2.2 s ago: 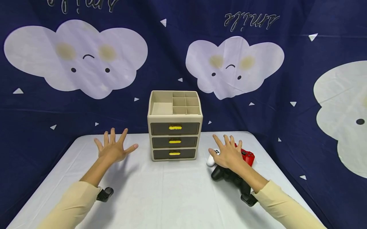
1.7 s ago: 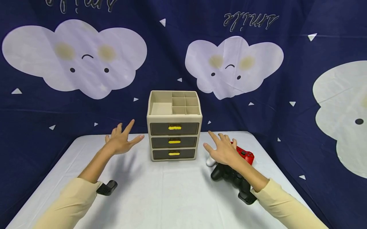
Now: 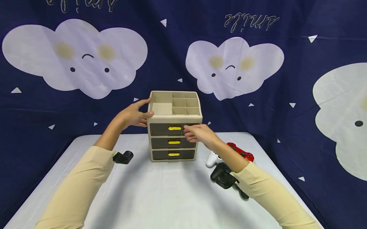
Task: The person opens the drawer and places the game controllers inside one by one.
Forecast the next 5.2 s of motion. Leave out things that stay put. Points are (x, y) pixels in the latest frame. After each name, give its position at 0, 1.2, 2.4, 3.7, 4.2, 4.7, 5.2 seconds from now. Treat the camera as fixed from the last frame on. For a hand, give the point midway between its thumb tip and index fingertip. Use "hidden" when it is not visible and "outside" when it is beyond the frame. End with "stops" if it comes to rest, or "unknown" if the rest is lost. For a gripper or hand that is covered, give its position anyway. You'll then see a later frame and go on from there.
translucent gray drawer with gold handle: (174, 129) (174, 129) (174, 130) (175, 145) (175, 149) stops
right hand: (184, 129) (179, 128) (178, 130) (181, 150) (182, 155) (182, 156) (197, 157)

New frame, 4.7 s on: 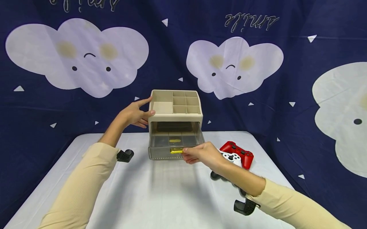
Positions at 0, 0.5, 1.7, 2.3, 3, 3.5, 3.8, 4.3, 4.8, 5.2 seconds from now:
black game controller: (221, 176) (221, 176) (221, 176) (221, 176) (230, 175) (230, 176) (230, 171) (231, 154) (234, 139) (233, 130)
right hand: (183, 154) (198, 155) (235, 166) (235, 172) (235, 176) (235, 177) (235, 171) (236, 151) (238, 137) (235, 128)

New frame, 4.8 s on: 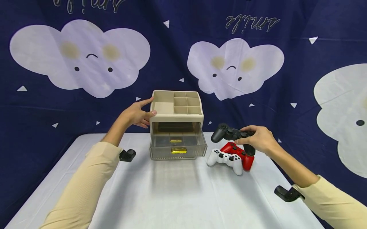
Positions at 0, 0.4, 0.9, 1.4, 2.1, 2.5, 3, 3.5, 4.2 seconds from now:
black game controller: (234, 135) (232, 127) (220, 122) (200, 120) (183, 125) (179, 129) (177, 133) stops
right hand: (238, 138) (235, 129) (223, 124) (205, 122) (188, 126) (183, 129) (180, 134) stops

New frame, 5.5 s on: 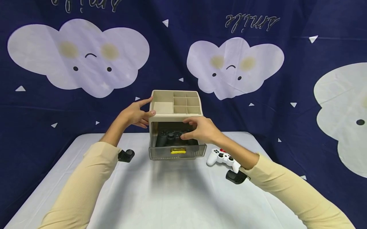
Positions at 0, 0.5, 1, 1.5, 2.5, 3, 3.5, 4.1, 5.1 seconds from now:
translucent gray drawer with gold handle: (178, 148) (178, 148) (178, 148) (177, 147) (177, 143) (176, 139) (177, 135) (177, 131) (176, 128)
right hand: (182, 130) (191, 132) (201, 138) (199, 145) (200, 139) (199, 135) (199, 132) (198, 128) (196, 127)

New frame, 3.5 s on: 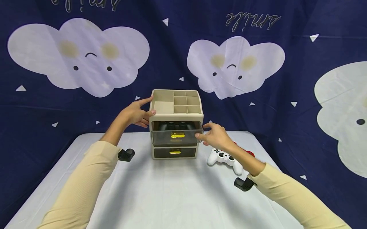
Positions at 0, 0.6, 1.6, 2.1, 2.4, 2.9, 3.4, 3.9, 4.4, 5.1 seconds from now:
translucent gray drawer with gold handle: (177, 135) (177, 131) (176, 128) stops
translucent gray drawer with gold handle: hidden (175, 141) (175, 141) (175, 141) (175, 141) (175, 141) (175, 141) (176, 141) (176, 143) (176, 149)
right hand: (200, 131) (198, 127) (196, 127) (199, 126) (200, 133) (188, 141) (180, 141) (179, 141) (179, 143) (180, 153)

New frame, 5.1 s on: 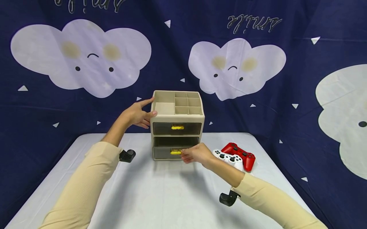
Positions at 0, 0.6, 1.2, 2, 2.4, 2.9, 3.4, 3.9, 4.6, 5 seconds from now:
translucent gray drawer with gold handle: (177, 150) (177, 156) (177, 162) stops
right hand: (181, 154) (182, 161) (182, 168) (183, 170) (190, 168) (209, 144) (220, 143) (226, 145) (236, 155) (235, 159)

